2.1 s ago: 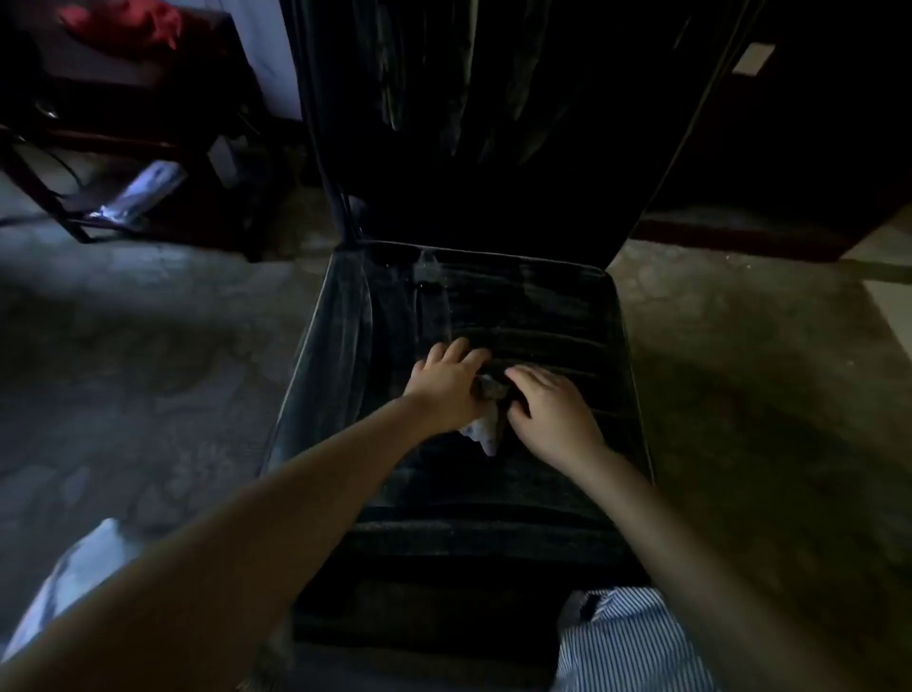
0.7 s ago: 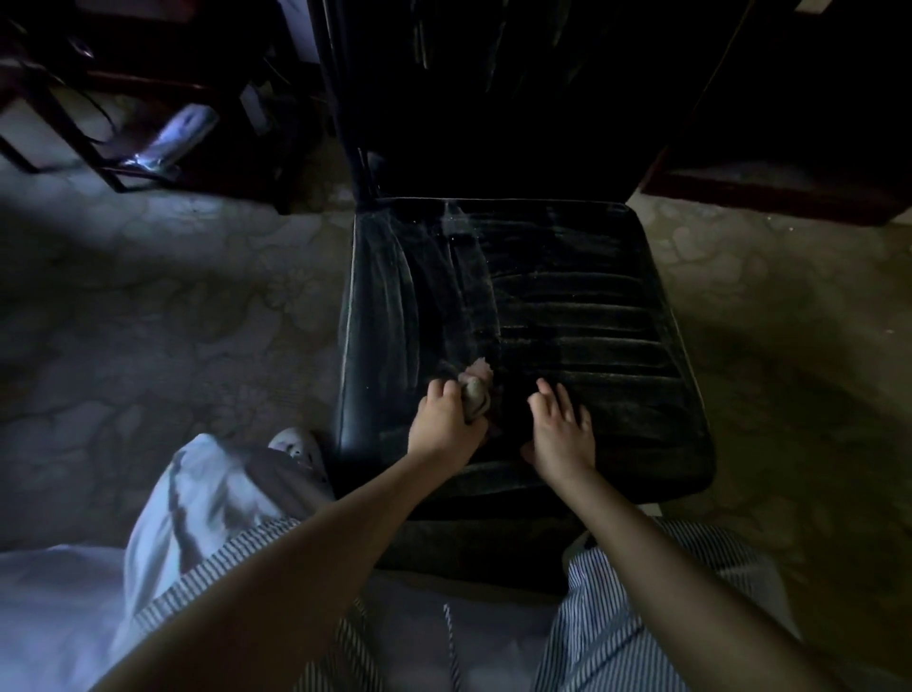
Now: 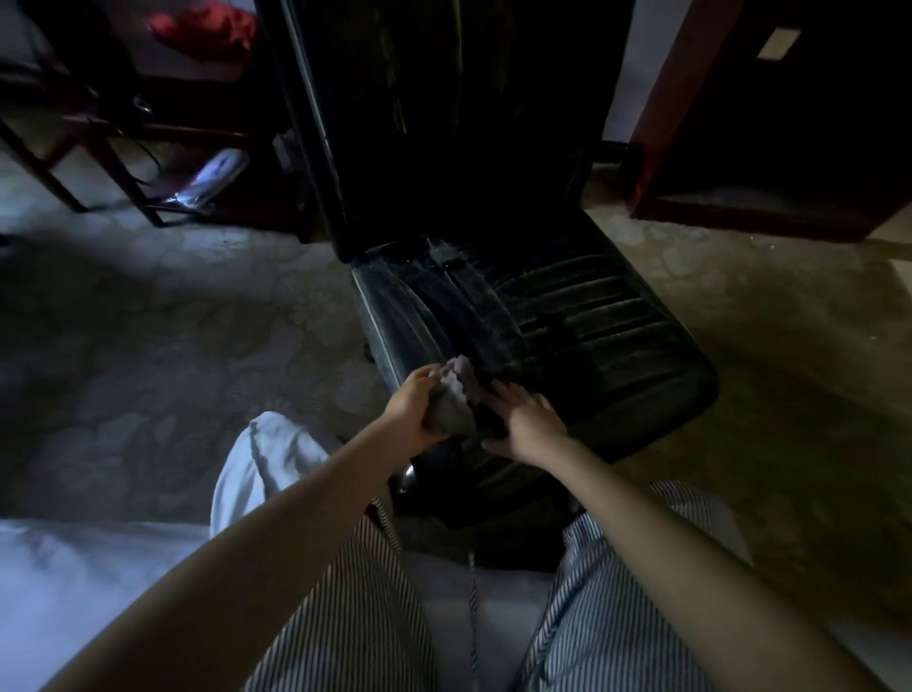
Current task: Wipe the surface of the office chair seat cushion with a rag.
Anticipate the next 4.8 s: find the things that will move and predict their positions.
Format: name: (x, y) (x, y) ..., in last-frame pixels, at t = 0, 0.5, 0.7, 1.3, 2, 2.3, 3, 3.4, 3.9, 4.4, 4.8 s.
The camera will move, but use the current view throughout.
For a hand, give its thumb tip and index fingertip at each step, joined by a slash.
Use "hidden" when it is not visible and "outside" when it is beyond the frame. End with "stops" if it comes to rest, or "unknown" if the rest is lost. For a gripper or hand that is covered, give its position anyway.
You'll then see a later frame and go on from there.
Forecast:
gray-purple rag: (453, 398) (399, 413) (368, 397) (336, 321) (347, 271) (347, 279) (380, 346) (344, 299) (355, 305) (386, 349) (354, 287)
black leather office chair: (513, 307) (512, 315) (511, 311) (488, 287) (472, 271) (475, 271) (491, 283) (483, 283) (485, 284) (492, 285) (495, 288)
left hand: (441, 378)/(453, 369) (404, 397)/(398, 393) (361, 385)/(360, 381) (338, 322)/(307, 317) (340, 274)/(351, 272) (351, 288)/(357, 274) (380, 342)/(367, 333) (351, 296)/(331, 286) (371, 317)/(356, 300) (395, 347)/(381, 330) (359, 287)/(344, 284)
right hand: (482, 438)/(480, 385) (476, 459)/(467, 401) (467, 444)/(465, 399) (393, 324)/(383, 299) (398, 313)/(385, 298) (396, 312)/(385, 296) (405, 331)/(387, 315) (409, 346)/(390, 333) (409, 342)/(394, 318) (412, 330)/(405, 312) (430, 344)/(429, 324)

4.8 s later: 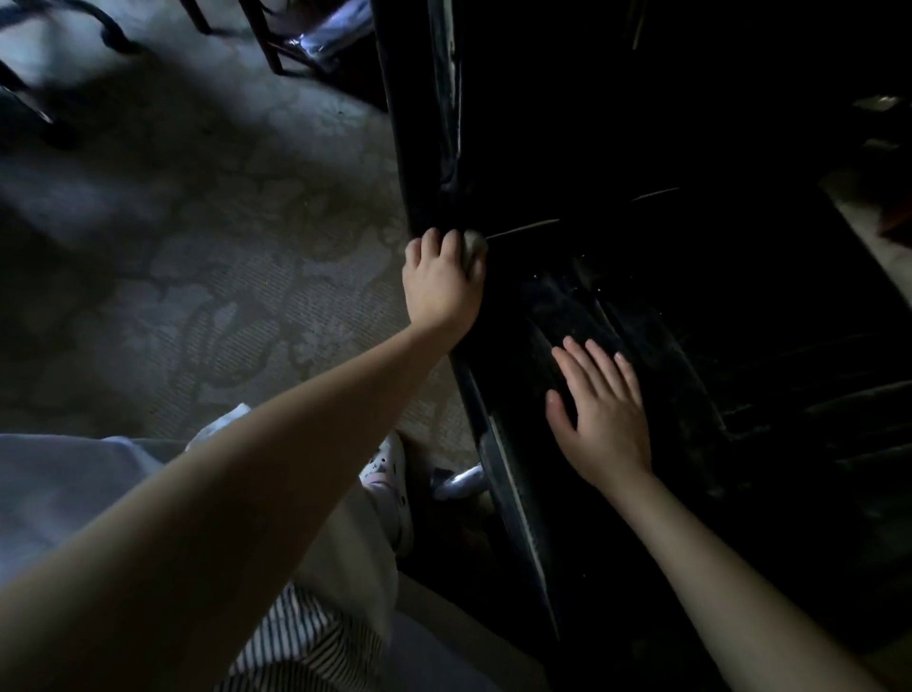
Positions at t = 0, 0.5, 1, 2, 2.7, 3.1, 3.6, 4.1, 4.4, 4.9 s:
gray-purple rag: (467, 250) (485, 275) (530, 369) (539, 299) (536, 270) (547, 320) (579, 467) (452, 338) (457, 349) (459, 374)
black leather office chair: (691, 335) (698, 339) (700, 339) (699, 335) (709, 344) (708, 348) (715, 349) (701, 346) (696, 347) (711, 339)
left hand: (475, 255)/(455, 240) (502, 286)/(489, 262) (542, 380)/(539, 354) (563, 324)/(562, 300) (539, 276)/(538, 251) (565, 343)/(561, 321) (585, 482)/(586, 460) (458, 348)/(450, 327) (460, 366)/(455, 335) (462, 389)/(466, 365)
right hand: (551, 388)/(557, 346) (553, 378)/(557, 345) (571, 375)/(576, 334) (572, 359)/(587, 323) (550, 483)/(612, 375) (545, 482)/(609, 382) (553, 486)/(605, 399) (520, 488)/(571, 414) (511, 474)/(567, 403) (487, 414)/(555, 354)

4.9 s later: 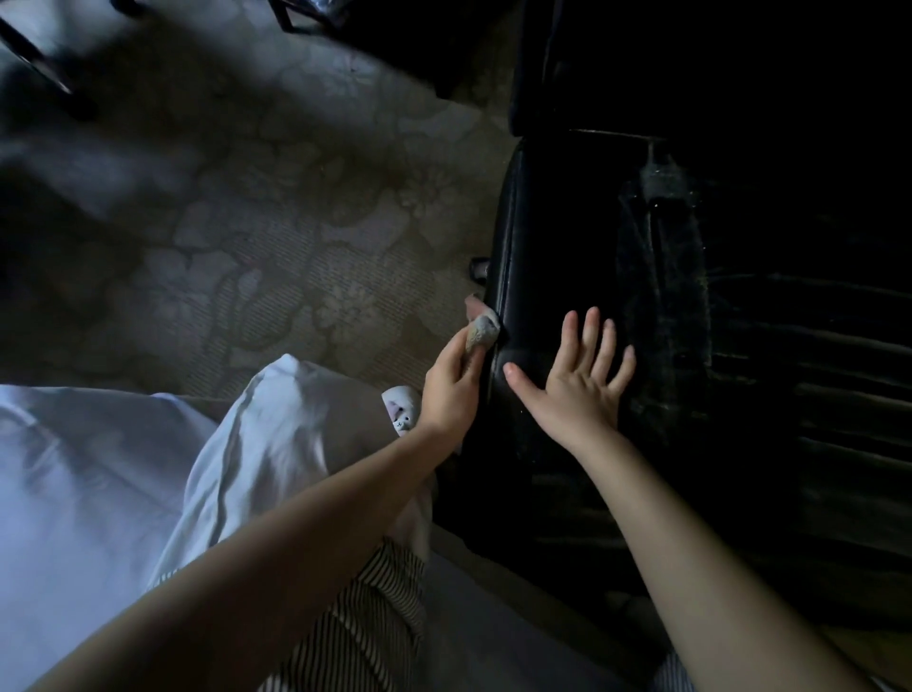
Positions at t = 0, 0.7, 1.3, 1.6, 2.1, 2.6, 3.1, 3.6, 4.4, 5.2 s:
gray-purple rag: (482, 327) (471, 256) (488, 309) (467, 358) (538, 253) (522, 285) (547, 379) (530, 231) (498, 351) (528, 226)
black leather office chair: (734, 285) (752, 278) (749, 284) (754, 283) (759, 281) (761, 288) (766, 291) stops
left hand: (485, 341)/(489, 318) (485, 260)/(477, 242) (494, 318)/(485, 313) (474, 360)/(449, 367) (558, 267)/(542, 244) (549, 308)/(545, 289) (560, 377)/(562, 361) (602, 231)/(596, 211) (580, 405)/(604, 381) (607, 219)/(598, 195)
right hand: (509, 365)/(576, 307) (518, 369)/(581, 316) (520, 369)/(589, 308) (519, 365)/(589, 310) (551, 400)/(619, 329) (552, 400)/(617, 349) (552, 400)/(618, 351) (558, 390)/(617, 347) (618, 389)/(635, 354) (656, 386)/(671, 352)

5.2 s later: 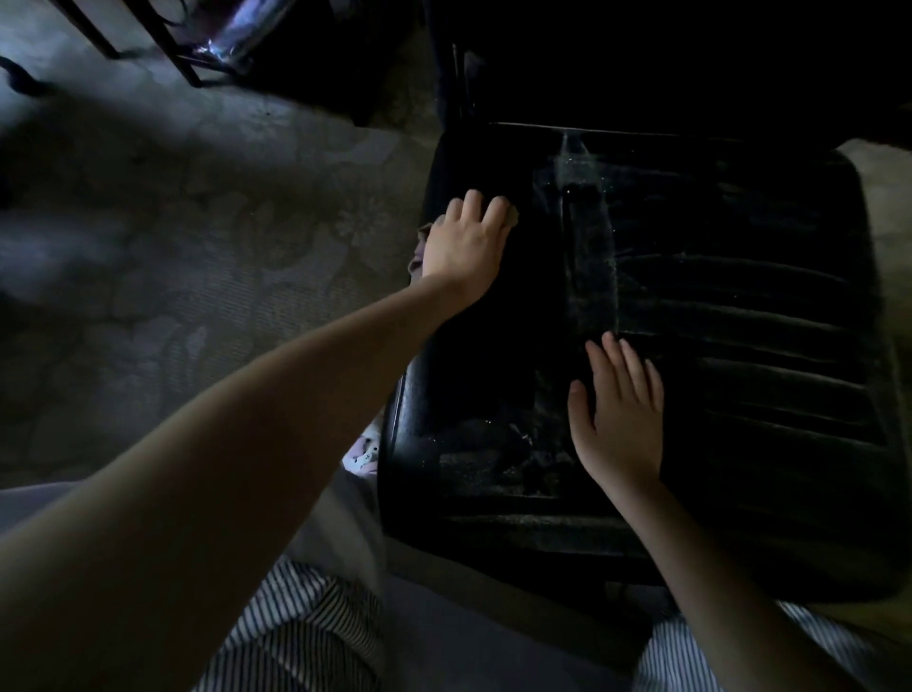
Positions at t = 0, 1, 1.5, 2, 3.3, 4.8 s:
gray-purple rag: (435, 243) (425, 388) (403, 380) (406, 465) (378, 439) (379, 357)
black leather office chair: (663, 271) (670, 281) (667, 285) (653, 296) (633, 302) (650, 300)
left hand: (506, 223)/(496, 201) (493, 326)/(500, 312) (498, 374)/(497, 362) (507, 456)/(516, 430) (373, 448)/(370, 424) (381, 353)/(380, 335)
right hand: (578, 376)/(592, 339) (578, 398)/(593, 362) (482, 526)/(551, 399) (483, 511)/(546, 407) (474, 527)/(497, 409) (452, 433)/(488, 333)

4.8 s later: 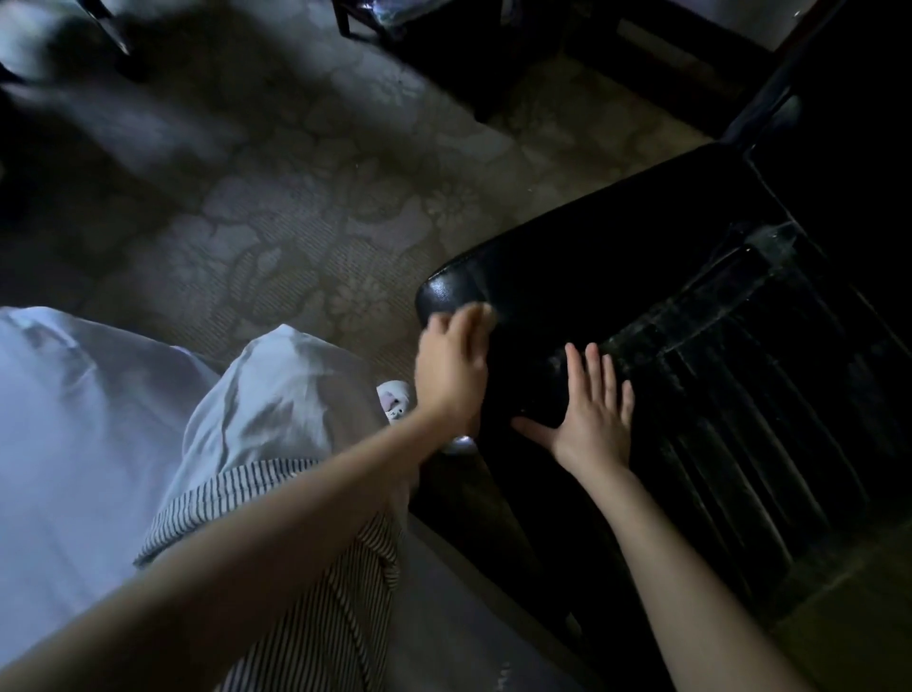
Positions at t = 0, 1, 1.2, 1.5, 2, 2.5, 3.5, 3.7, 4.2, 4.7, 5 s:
gray-purple rag: (477, 325) (537, 390) (448, 294) (424, 269) (447, 302) (478, 323) (494, 278) (500, 318) (495, 265) (517, 232) (523, 283)
black leather office chair: (741, 357) (740, 351) (740, 345) (736, 339) (725, 348) (723, 351) (740, 374) (744, 377) (747, 377) (746, 367) (746, 365)
left hand: (484, 322)/(483, 308) (534, 394)/(549, 376) (447, 302)/(450, 278) (420, 287)/(425, 263) (445, 322)/(450, 293) (474, 338)/(482, 313) (487, 281)/(494, 267) (494, 323)/(504, 309) (498, 257)/(490, 242) (513, 239)/(513, 221) (523, 292)/(524, 275)
right hand: (515, 413)/(576, 339) (505, 432)/(574, 338) (504, 429)/(575, 337) (504, 426)/(578, 338) (496, 405)/(573, 323) (491, 349)/(580, 289) (526, 361)/(599, 308) (525, 362)/(598, 308) (601, 331)/(626, 308) (602, 333)/(618, 312) (601, 336)/(618, 312)

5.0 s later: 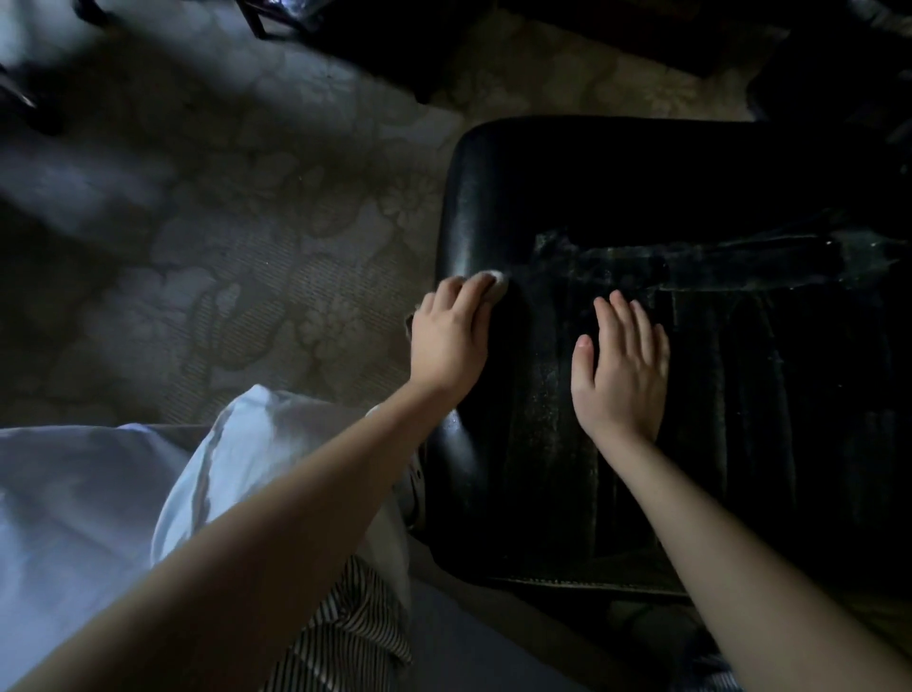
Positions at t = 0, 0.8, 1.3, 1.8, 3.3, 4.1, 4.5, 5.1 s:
gray-purple rag: (486, 288) (501, 184) (470, 268) (531, 318) (498, 344) (513, 221) (531, 300) (567, 296)
black leather office chair: (762, 342) (771, 344) (767, 347) (781, 351) (786, 338) (790, 330) (798, 335) (816, 337)
left hand: (487, 301)/(487, 277) (508, 183)/(502, 166) (540, 264)/(541, 243) (541, 321)/(547, 314) (596, 358)/(604, 339) (581, 206)/(582, 183) (616, 303)/(620, 281) (612, 241)/(604, 203)
right hand: (586, 334)/(602, 300) (592, 327)/(604, 293) (587, 308)/(603, 281) (610, 311)/(627, 271) (644, 324)/(650, 294) (648, 337)/(646, 303) (650, 338)/(651, 297) (708, 341)/(705, 306)

